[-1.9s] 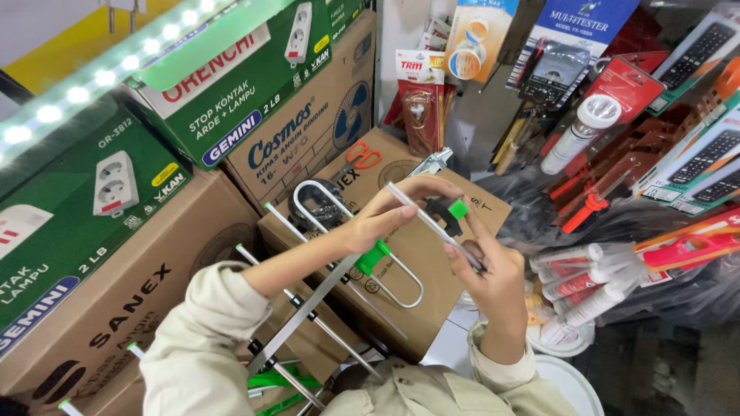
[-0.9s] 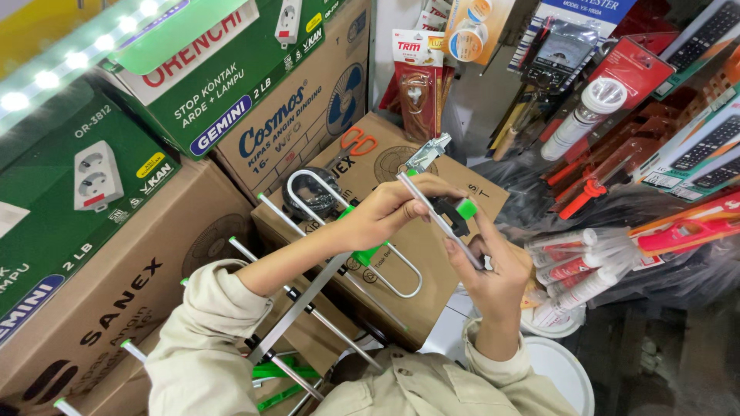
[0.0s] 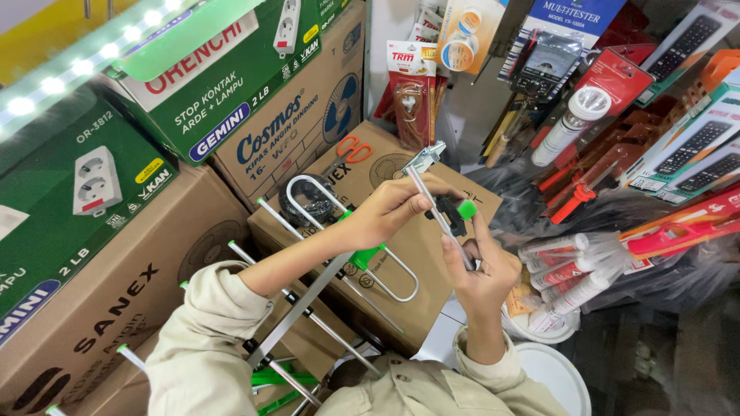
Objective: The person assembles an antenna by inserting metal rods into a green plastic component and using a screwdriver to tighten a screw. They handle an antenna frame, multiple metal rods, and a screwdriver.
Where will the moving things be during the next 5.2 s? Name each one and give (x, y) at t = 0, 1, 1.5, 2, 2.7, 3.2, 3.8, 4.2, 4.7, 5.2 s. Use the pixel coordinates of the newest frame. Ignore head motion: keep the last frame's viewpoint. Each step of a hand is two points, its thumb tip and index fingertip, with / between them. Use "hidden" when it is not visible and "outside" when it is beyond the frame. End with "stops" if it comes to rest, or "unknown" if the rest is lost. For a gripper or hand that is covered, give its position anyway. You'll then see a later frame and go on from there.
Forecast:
short silver metal rod: (441, 218) (438, 217) (439, 222) (439, 227) (440, 227) (438, 228) (439, 223) (441, 221) (444, 221) (458, 250)
left hand: (433, 200)/(455, 194) (428, 205)/(453, 189) (426, 205)/(460, 198) (424, 205)/(460, 198) (434, 214)/(456, 198) (429, 218)/(459, 195) (429, 213)/(453, 198) (429, 211)/(453, 194) (431, 212)/(455, 194) (426, 243)/(453, 194)
right hand: (449, 237)/(477, 208) (452, 234)/(473, 200) (447, 244)/(472, 203) (453, 255)/(473, 211) (455, 246)/(476, 233) (451, 246)/(468, 248) (450, 239)/(467, 188) (456, 242)/(469, 189) (458, 240)/(470, 188) (493, 290)/(482, 236)

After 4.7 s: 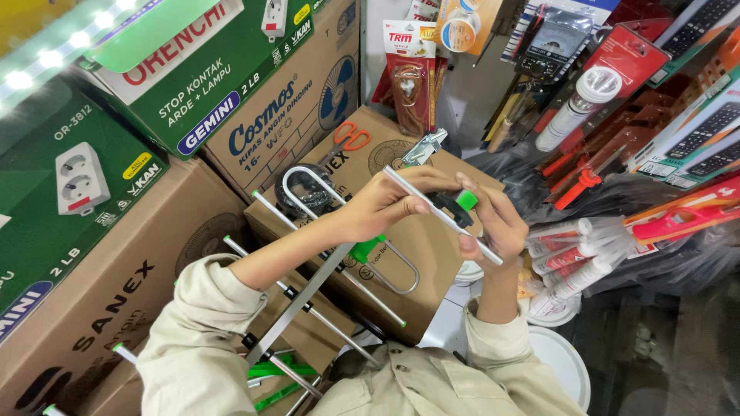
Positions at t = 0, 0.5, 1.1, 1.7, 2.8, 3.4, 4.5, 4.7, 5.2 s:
short silver metal rod: (443, 216) (457, 245) (490, 278) (486, 276) (474, 263) (423, 218) (426, 211) stops
left hand: (429, 208)/(454, 187) (425, 240)/(452, 188) (423, 220)/(445, 186) (424, 219)/(442, 183) (418, 208)/(442, 183) (406, 219)/(441, 179) (416, 204)/(444, 188) (417, 207)/(445, 190) (423, 200)/(452, 187)
right hand: (458, 237)/(470, 181) (494, 286)/(483, 230) (530, 318)/(500, 281) (517, 311)/(492, 275) (472, 266)/(468, 249) (442, 235)/(464, 197) (438, 230)/(456, 179) (441, 229)/(457, 181) (442, 228)/(463, 181)

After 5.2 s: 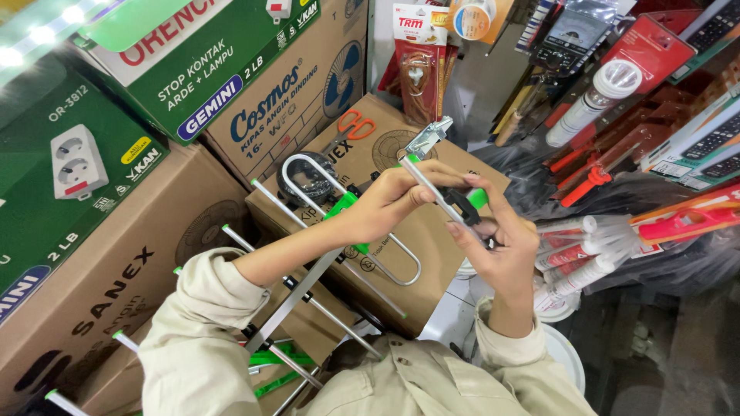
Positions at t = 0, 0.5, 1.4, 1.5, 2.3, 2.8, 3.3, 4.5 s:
left hand: (437, 194)/(466, 183) (442, 187)/(469, 182) (446, 180)/(467, 180) (448, 179)/(466, 180) (447, 179)/(472, 179) (446, 194)/(473, 186) (445, 198)/(474, 187) (429, 243)/(479, 158)
right hand: (452, 224)/(477, 177) (454, 222)/(482, 177) (455, 218)/(485, 177) (455, 218)/(485, 177) (455, 227)/(487, 174) (463, 233)/(486, 179) (469, 233)/(484, 180) (458, 237)/(477, 178)

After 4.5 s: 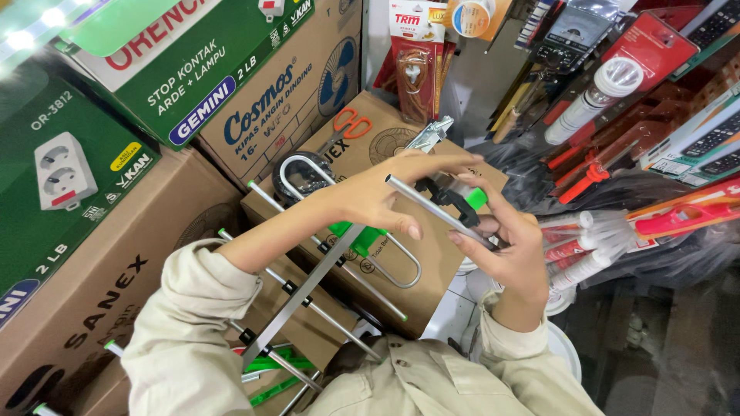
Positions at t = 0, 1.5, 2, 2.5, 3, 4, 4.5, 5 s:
short silver metal rod: (441, 213) (437, 210) (439, 209) (444, 209) (441, 198) (452, 206) (447, 201) (456, 211)
left hand: (422, 244)/(471, 158) (423, 206)/(461, 189) (415, 213)/(463, 189) (420, 204)/(478, 168) (428, 196)/(474, 177) (441, 198)/(454, 187) (441, 195)/(451, 189) (435, 184)/(456, 186)
right hand: (452, 236)/(470, 178) (435, 232)/(467, 193) (446, 230)/(470, 189) (445, 231)/(470, 192) (440, 210)/(468, 184) (452, 226)/(478, 192) (459, 238)/(479, 195) (461, 286)/(485, 197)

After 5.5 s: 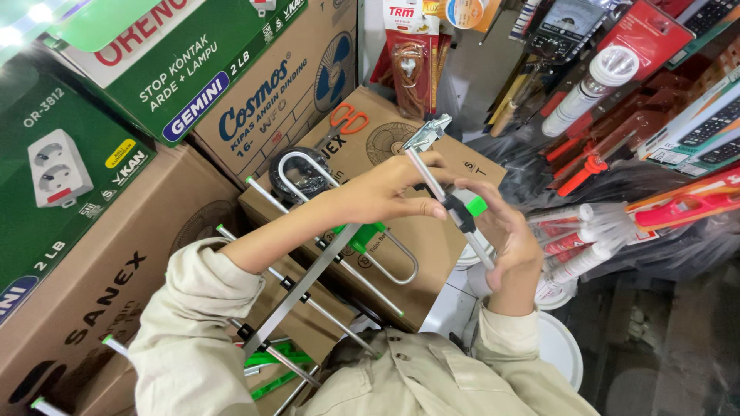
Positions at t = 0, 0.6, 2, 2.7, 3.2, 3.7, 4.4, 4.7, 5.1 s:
aluminium antenna frame with green fittings: (297, 290) (295, 289) (300, 285) (300, 288) (299, 288) (302, 294) (287, 328) (287, 322) (269, 323)
short silver metal rod: (451, 208) (438, 193) (448, 184) (451, 194) (454, 195) (469, 199) (441, 193) (452, 190) hidden
left hand: (445, 222)/(464, 184) (432, 199)/(448, 170) (450, 188)/(472, 176) (446, 179)/(474, 180) (442, 181)/(472, 176) (408, 237)/(422, 183) (279, 377)/(281, 336) (274, 378)/(272, 339) (267, 370)/(255, 335)
right hand: (501, 291)/(469, 188) (456, 235)/(471, 239) (479, 220)/(475, 244) (474, 237)/(470, 235) (440, 220)/(446, 198) (430, 206)/(440, 200) (415, 209)/(436, 201) (411, 212)/(441, 205) (361, 305)/(368, 286)

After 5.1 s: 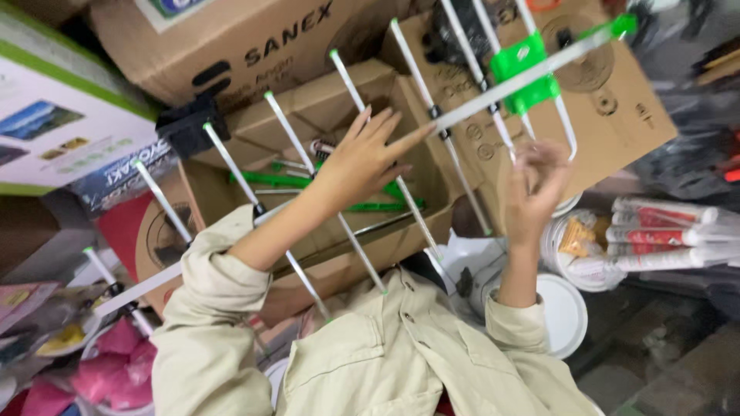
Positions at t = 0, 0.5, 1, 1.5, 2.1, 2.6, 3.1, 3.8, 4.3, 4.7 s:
aluminium antenna frame with green fittings: (442, 122) (443, 152) (440, 128) (439, 127) (439, 130) (442, 126) (445, 125) (444, 117) stops
short silver metal rod: hidden hidden hidden hidden hidden outside outside outside (734, 4) hidden
long green plastic strip: hidden (344, 181) (344, 181) (344, 181) (361, 181) (464, 175) (700, 41) (616, 49) (618, 137) (422, 191)
left hand: (407, 168)/(431, 124) (343, 219)/(361, 177) (344, 204)/(355, 167) (343, 204)/(352, 169) (342, 206)/(352, 170) (338, 204)/(349, 167) (348, 207)/(345, 161) (347, 188)/(345, 164) (346, 189)/(345, 163) (346, 191)/(338, 167)
right hand: (517, 161)/(539, 145) (411, 235)/(415, 213) (415, 209)/(408, 199) (403, 216)/(399, 188) (425, 207)/(425, 203) (498, 194)/(498, 173) (608, 97)/(620, 79) (578, 78)/(576, 71) (550, 159)/(555, 142) (448, 219)/(436, 199)

